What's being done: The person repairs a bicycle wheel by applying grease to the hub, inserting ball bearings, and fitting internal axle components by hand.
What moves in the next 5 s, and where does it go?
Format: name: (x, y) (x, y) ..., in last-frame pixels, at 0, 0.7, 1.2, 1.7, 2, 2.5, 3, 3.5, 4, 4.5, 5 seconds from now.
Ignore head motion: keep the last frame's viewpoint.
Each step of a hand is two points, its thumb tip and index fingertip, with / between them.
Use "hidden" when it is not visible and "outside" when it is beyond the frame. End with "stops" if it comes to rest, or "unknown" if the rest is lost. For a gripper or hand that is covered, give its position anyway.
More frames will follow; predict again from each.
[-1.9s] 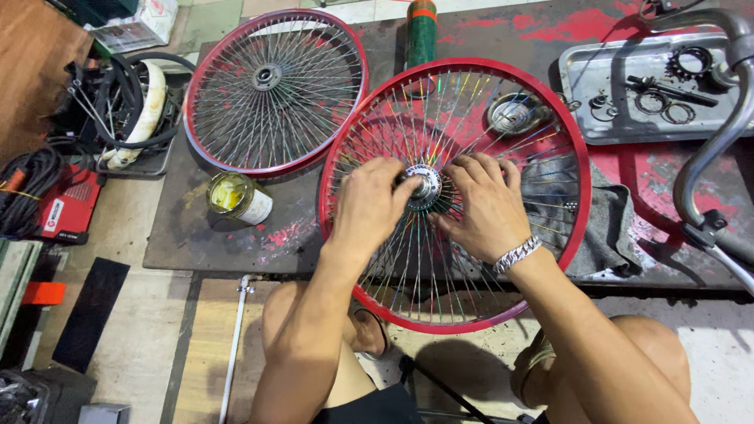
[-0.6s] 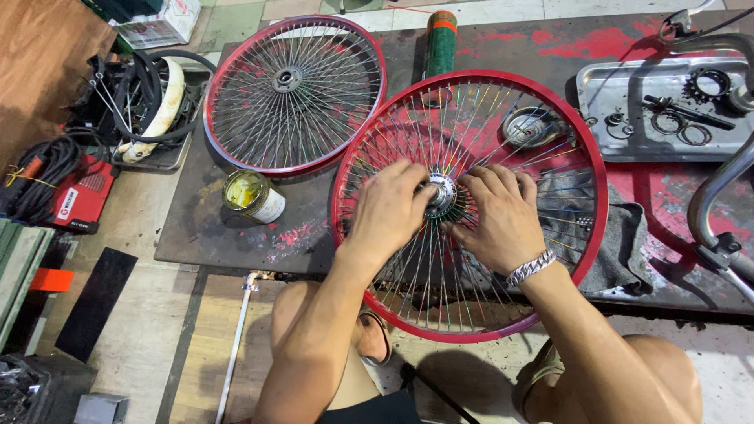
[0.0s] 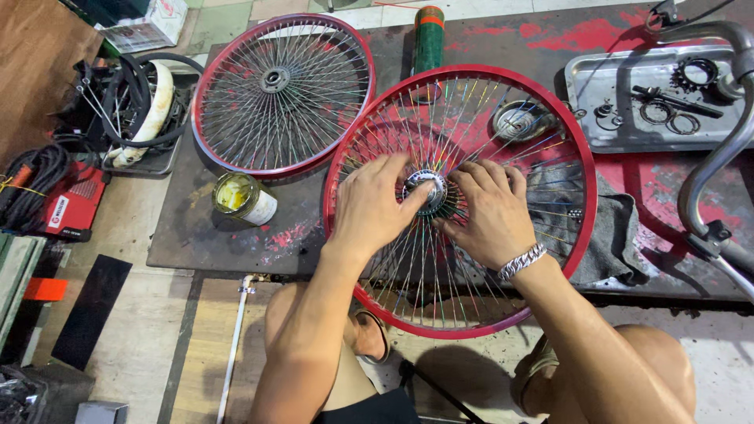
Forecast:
left hand: (422, 190)/(405, 166) (423, 191)/(406, 163) (410, 196)/(424, 174) (417, 203)/(427, 172) (417, 185)/(399, 179) (415, 190)/(409, 182) (413, 187)/(407, 178) (413, 188)/(409, 176) (430, 184)/(408, 181) (424, 193)/(411, 186) (440, 206)/(411, 196)
right hand: (439, 226)/(453, 174) (439, 225)/(453, 173) (438, 225)/(452, 172) (438, 225)/(453, 173) (440, 225)/(460, 169) (404, 246)/(434, 156) (411, 231)/(429, 146) (411, 227)/(424, 148) (431, 231)/(443, 171) (465, 229)/(475, 174) (450, 245)/(466, 183)

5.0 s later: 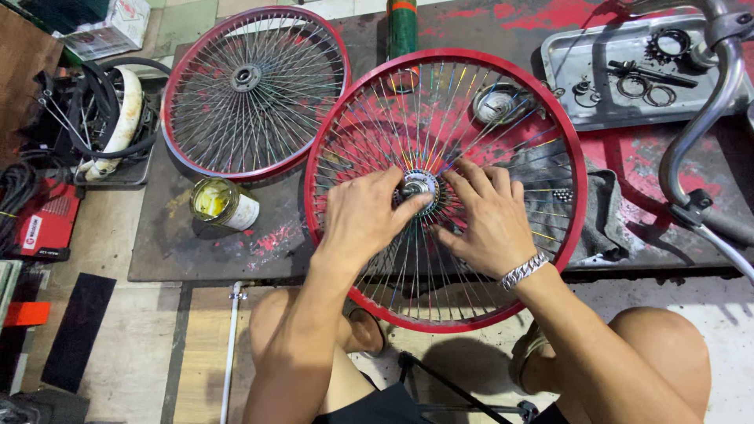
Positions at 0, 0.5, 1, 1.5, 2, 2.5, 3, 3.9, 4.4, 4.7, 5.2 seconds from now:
red bicycle wheel with iridescent spokes and chrome hub: (431, 191) (440, 199) (488, 371) outside outside outside outside outside outside outside outside
left hand: (426, 197)/(396, 188) (432, 196)/(419, 186) (497, 360)/(488, 340) outside outside outside outside outside outside outside/(516, 422) outside/(516, 419)
right hand: (439, 234)/(450, 171) (443, 224)/(459, 180) (490, 384)/(521, 340) outside outside outside outside outside stops

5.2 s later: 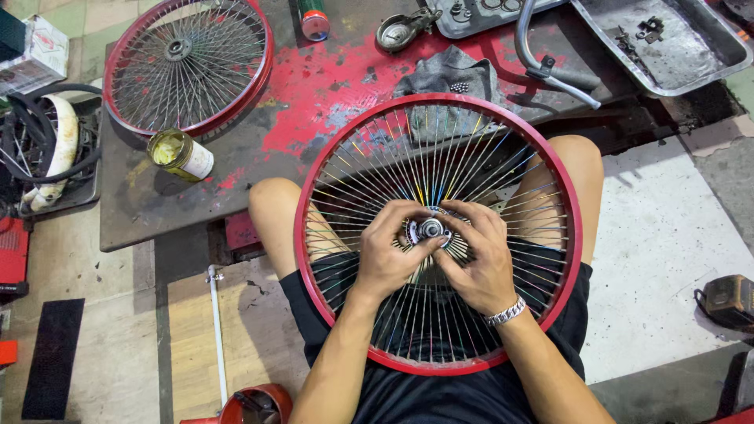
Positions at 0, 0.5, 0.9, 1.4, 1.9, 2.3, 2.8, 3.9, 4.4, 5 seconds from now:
red bicycle wheel with iridescent spokes and chrome hub: (435, 232) (436, 232) (435, 231) (435, 231) (436, 234) (436, 234) (436, 234) (452, 242) (449, 242) (444, 242)
left hand: (444, 243)/(427, 212) (442, 240)/(422, 212) (449, 238)/(436, 214) (448, 238)/(428, 210) (442, 242)/(433, 221) (436, 248)/(433, 218) (448, 235)/(428, 220) (443, 249)/(434, 232) (427, 244)/(430, 236) (434, 250)/(407, 236)
right hand: (436, 251)/(439, 215) (437, 251)/(440, 215) (439, 251)/(440, 215) (439, 251)/(440, 216) (437, 250)/(441, 216) (438, 251)/(441, 216) (438, 252)/(442, 215) (437, 261)/(462, 204) (437, 261)/(462, 205) (437, 256)/(445, 221)

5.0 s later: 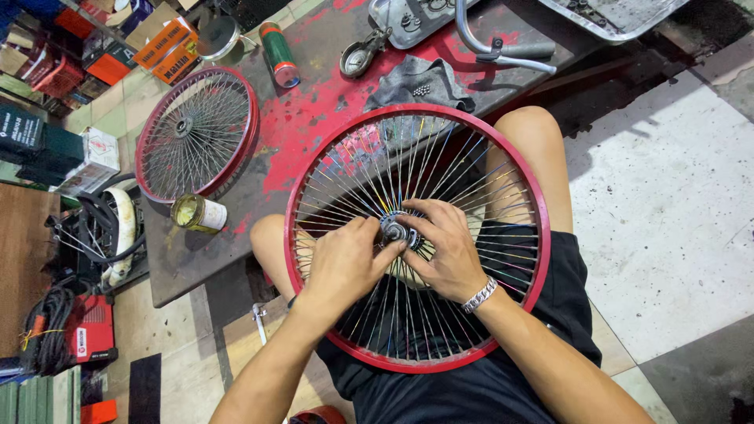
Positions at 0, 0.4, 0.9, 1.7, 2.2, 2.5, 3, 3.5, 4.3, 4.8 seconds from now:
red bicycle wheel with iridescent spokes and chrome hub: (408, 236) (411, 236) (410, 234) (408, 233) (408, 234) (409, 235) (407, 236) (323, 189) (306, 138) (308, 136)
left hand: (399, 246)/(373, 239) (398, 241)/(390, 228) (387, 242)/(386, 232) (383, 248)/(385, 235) (399, 236)/(384, 236) (398, 238)/(389, 233) (392, 246)/(387, 239) (302, 158)/(292, 165) (273, 108)/(264, 112) (391, 192)/(386, 182)
right hand: (403, 251)/(401, 216) (403, 253)/(404, 216) (403, 253)/(406, 208) (398, 254)/(401, 206) (398, 248)/(398, 213) (400, 250)/(400, 216) (401, 252)/(401, 219) (486, 104)/(422, 96) (471, 111)/(433, 113) (443, 142)/(428, 143)

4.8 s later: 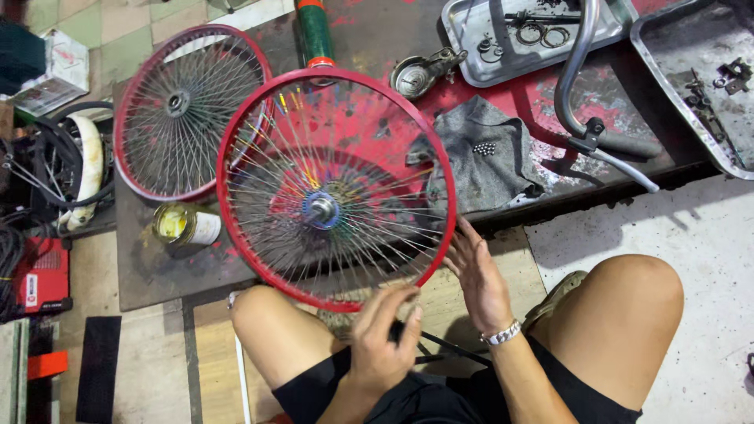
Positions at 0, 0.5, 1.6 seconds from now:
red bicycle wheel with iridescent spokes and chrome hub: (328, 203) (326, 215) (296, 142)
left hand: (421, 308)/(415, 289) (403, 339)/(379, 300) (442, 199)/(445, 178)
right hand: (485, 242)/(460, 218) (433, 250)/(433, 237) (472, 192)/(465, 165)

